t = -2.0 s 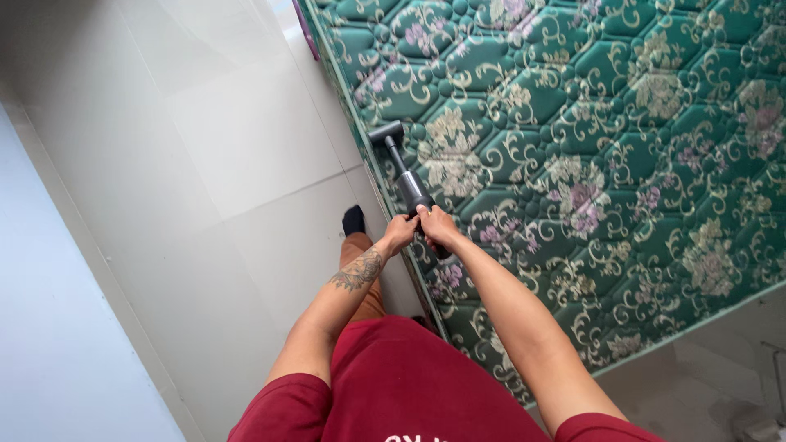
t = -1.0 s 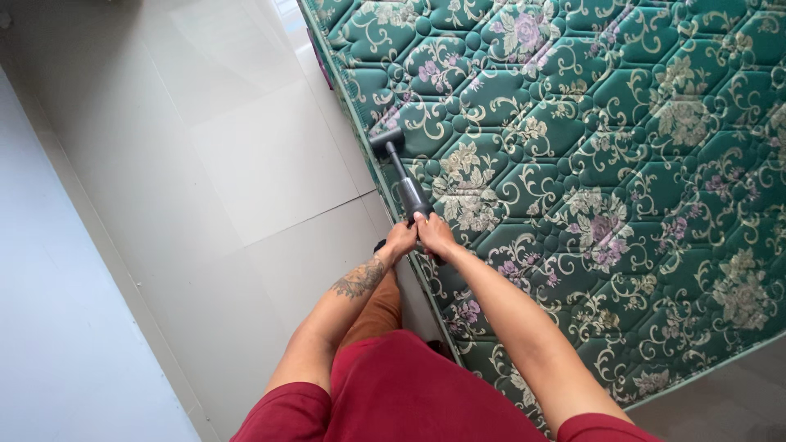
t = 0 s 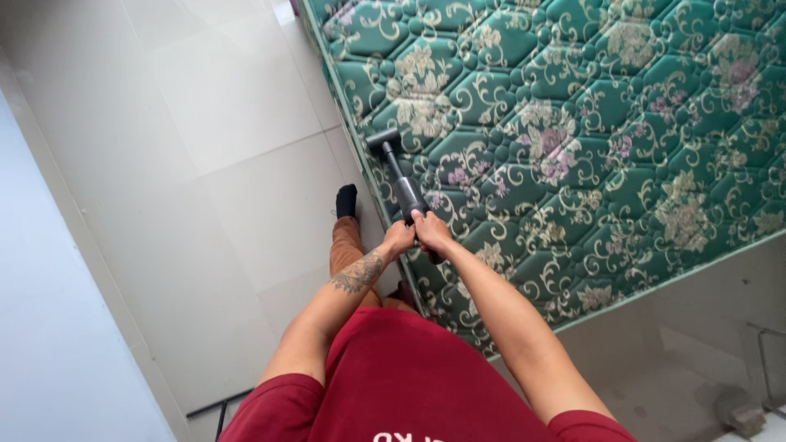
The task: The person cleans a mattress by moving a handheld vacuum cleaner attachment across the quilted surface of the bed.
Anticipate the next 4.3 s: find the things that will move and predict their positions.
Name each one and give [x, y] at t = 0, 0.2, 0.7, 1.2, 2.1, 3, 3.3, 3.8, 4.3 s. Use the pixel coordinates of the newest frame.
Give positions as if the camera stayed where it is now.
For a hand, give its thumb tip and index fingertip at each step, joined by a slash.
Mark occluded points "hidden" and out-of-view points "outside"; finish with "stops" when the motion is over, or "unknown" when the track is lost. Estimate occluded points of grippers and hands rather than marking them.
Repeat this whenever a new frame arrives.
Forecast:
dark grey handheld vacuum cleaner: [405, 194] [409, 203] [381, 130] [362, 79] [417, 225] [374, 129] [384, 155] [420, 245] [425, 260]
left hand: [416, 222]/[410, 226] [419, 233]/[412, 238] [387, 161]/[380, 166] [367, 108]/[365, 115] [423, 249]/[414, 246] [381, 161]/[377, 166] [392, 181]/[386, 186] [428, 270]/[422, 271] [430, 285]/[423, 284]
right hand: [415, 209]/[420, 226] [419, 222]/[423, 238] [392, 145]/[393, 164] [372, 88]/[373, 105] [433, 243]/[432, 256] [388, 144]/[391, 161] [398, 170]/[401, 184] [437, 263]/[438, 271] [440, 280]/[440, 290]

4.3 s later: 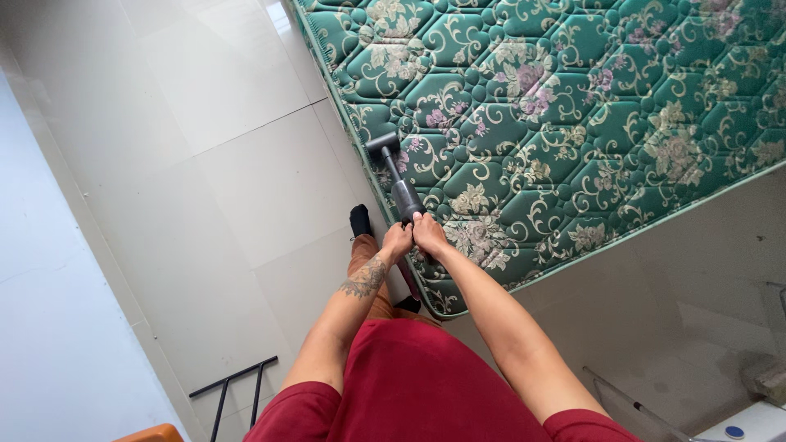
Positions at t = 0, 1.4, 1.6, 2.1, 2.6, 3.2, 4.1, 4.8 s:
dark grey handheld vacuum cleaner: [404, 195] [391, 157] [414, 199] [425, 231] [394, 174] [380, 152] [442, 257] [404, 198]
left hand: [411, 221]/[405, 225] [401, 184]/[396, 193] [423, 222]/[415, 230] [434, 256]/[428, 260] [404, 199]/[397, 206] [389, 178]/[384, 180] [456, 280]/[437, 273] [416, 224]/[404, 220]
right hand: [417, 210]/[420, 224] [405, 171]/[409, 186] [428, 214]/[430, 227] [439, 248]/[441, 260] [407, 191]/[413, 202] [392, 166]/[399, 178] [459, 278]/[462, 287] [416, 217]/[422, 225]

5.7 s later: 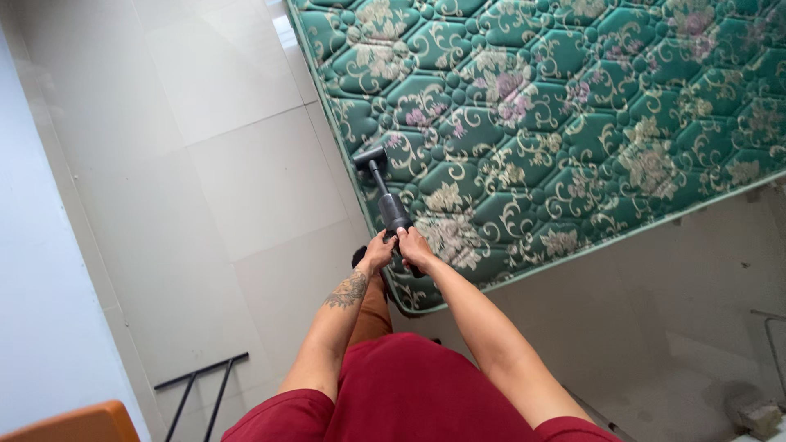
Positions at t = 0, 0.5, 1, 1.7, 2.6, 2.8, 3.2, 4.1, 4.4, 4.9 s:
dark grey handheld vacuum cleaner: [391, 207] [428, 285] [417, 273] [378, 199] [436, 314] [436, 322] [423, 303] [407, 258] [439, 300] [483, 347]
left hand: [398, 234]/[391, 225] [435, 309]/[418, 291] [424, 298]/[409, 280] [377, 212]/[383, 217] [434, 324]/[441, 327] [434, 331]/[442, 336] [419, 312]/[425, 321] [410, 266]/[415, 281] [443, 308]/[448, 321] [489, 351]/[493, 362]
right hand: [400, 226]/[403, 239] [438, 309]/[439, 318] [428, 298]/[431, 304] [386, 217]/[391, 228] [449, 339]/[456, 349] [448, 349]/[456, 360] [430, 328]/[438, 340] [417, 277]/[422, 288] [455, 323]/[458, 333] [506, 371]/[510, 379]

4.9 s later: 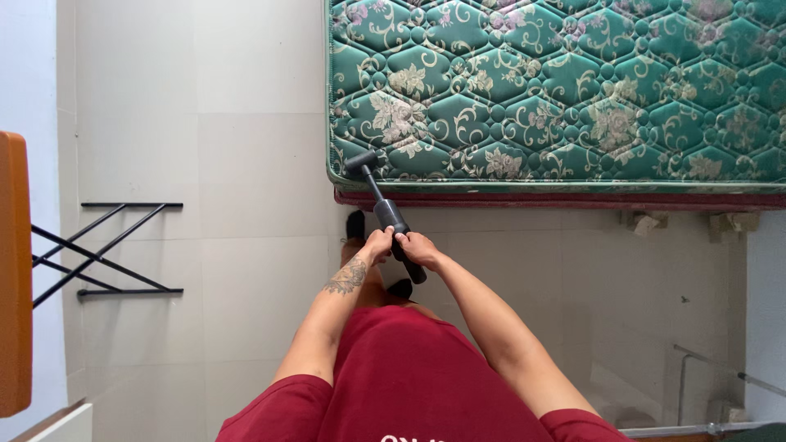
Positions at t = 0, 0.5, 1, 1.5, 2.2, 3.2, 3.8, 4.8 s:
dark grey handheld vacuum cleaner: [387, 214] [380, 181] [383, 173] [452, 179] [463, 179] [417, 157] [527, 159] [421, 155]
left hand: [392, 224]/[395, 241] [388, 190]/[392, 209] [392, 179]/[398, 196] [463, 182]/[471, 203] [473, 182]/[473, 195] [424, 160]/[428, 173] [536, 163]/[542, 171] [430, 161]/[440, 167]
right hand: [397, 234]/[400, 250] [395, 197]/[404, 206] [401, 186]/[412, 191] [477, 188]/[485, 187] [491, 185]/[498, 184] [442, 159]/[449, 158] [555, 158]/[558, 157] [445, 155]/[454, 155]

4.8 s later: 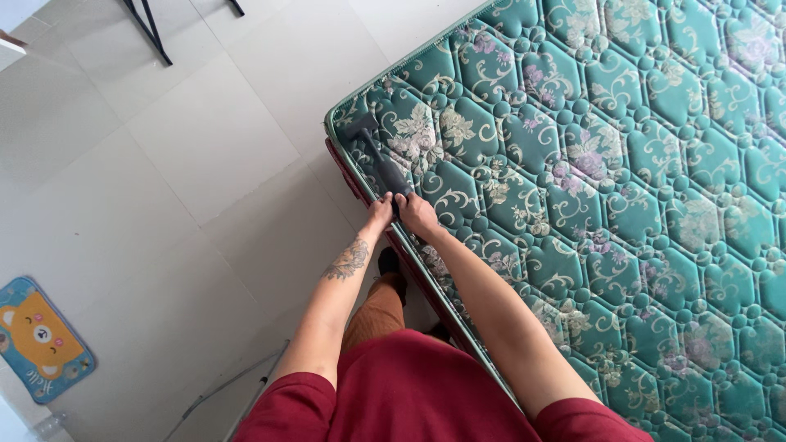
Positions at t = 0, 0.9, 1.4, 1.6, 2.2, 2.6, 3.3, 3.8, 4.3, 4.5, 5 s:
dark grey handheld vacuum cleaner: [389, 176] [460, 271] [482, 302] [472, 289] [414, 217] [423, 226] [505, 338] [499, 333] [457, 277] [455, 272] [485, 313]
left hand: [390, 187]/[395, 201] [466, 283]/[464, 292] [484, 316]/[486, 323] [473, 304]/[474, 309] [414, 230]/[420, 241] [424, 239]/[425, 247] [508, 349]/[504, 355] [504, 347]/[498, 349] [461, 289]/[461, 301] [459, 283]/[453, 288] [492, 327]/[485, 331]
right hand: [398, 195]/[407, 204] [476, 293]/[482, 295] [496, 326]/[502, 326] [485, 313]/[491, 314] [424, 239]/[431, 242] [435, 250]/[443, 252] [520, 359]/[524, 357] [516, 357]/[519, 355] [471, 301]/[477, 301] [469, 296]/[475, 297] [499, 340]/[505, 339]

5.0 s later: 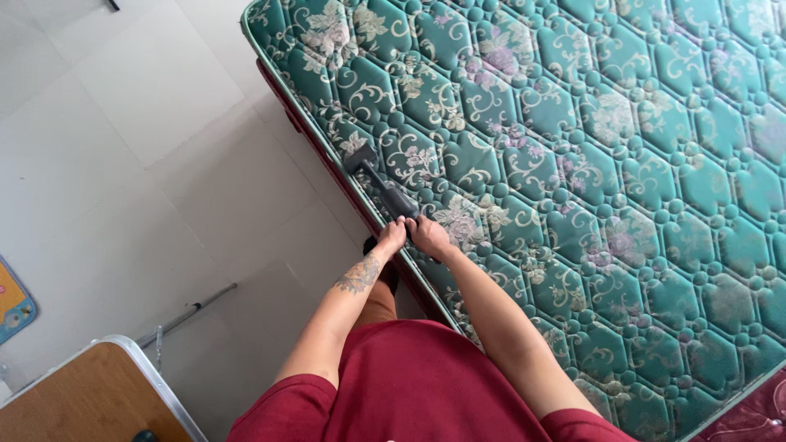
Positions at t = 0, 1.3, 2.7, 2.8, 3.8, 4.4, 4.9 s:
dark grey handheld vacuum cleaner: [397, 200] [405, 213] [399, 203] [396, 201] [316, 98] [360, 148] [371, 157]
left hand: [403, 212]/[402, 225] [413, 226]/[409, 237] [402, 213]/[409, 226] [399, 211]/[404, 223] [320, 111]/[328, 126] [364, 156]/[366, 173] [379, 167]/[380, 187]
right hand: [408, 222]/[418, 227] [419, 234]/[428, 241] [412, 222]/[418, 230] [409, 219]/[415, 225] [324, 112]/[334, 123] [372, 161]/[381, 172] [386, 171]/[395, 180]

